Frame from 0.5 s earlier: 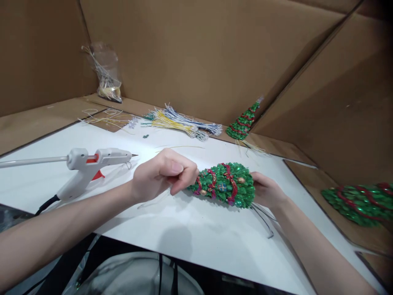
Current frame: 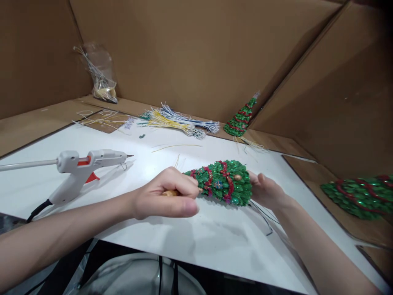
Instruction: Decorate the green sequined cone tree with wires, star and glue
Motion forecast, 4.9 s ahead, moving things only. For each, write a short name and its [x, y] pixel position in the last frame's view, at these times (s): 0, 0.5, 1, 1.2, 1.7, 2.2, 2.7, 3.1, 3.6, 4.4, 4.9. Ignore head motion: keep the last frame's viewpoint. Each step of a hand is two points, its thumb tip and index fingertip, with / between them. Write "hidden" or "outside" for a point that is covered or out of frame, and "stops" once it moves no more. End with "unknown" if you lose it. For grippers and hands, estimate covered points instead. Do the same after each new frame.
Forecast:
small wooden-handled tool: [172, 193] [175, 193] [177, 192] [178, 191] [172, 205] [180, 194] [175, 207] [175, 227] [168, 239] [174, 250] [172, 193]
left hand: [198, 209]/[168, 210] [204, 200]/[171, 204] [209, 200]/[177, 200] [209, 200]/[176, 202] [210, 214]/[174, 211] [209, 200]/[179, 202] [210, 214]/[176, 213] [210, 234]/[178, 229] [205, 249]/[170, 237] [206, 254]/[179, 245] [208, 205]/[175, 206]
right hand: [251, 177]/[215, 175] [222, 193]/[207, 176] [222, 192]/[206, 176] [222, 193]/[206, 178] [221, 191]/[207, 176] [222, 192]/[206, 177] [222, 193]/[212, 182] [223, 194]/[213, 182] [224, 190]/[212, 178] stops

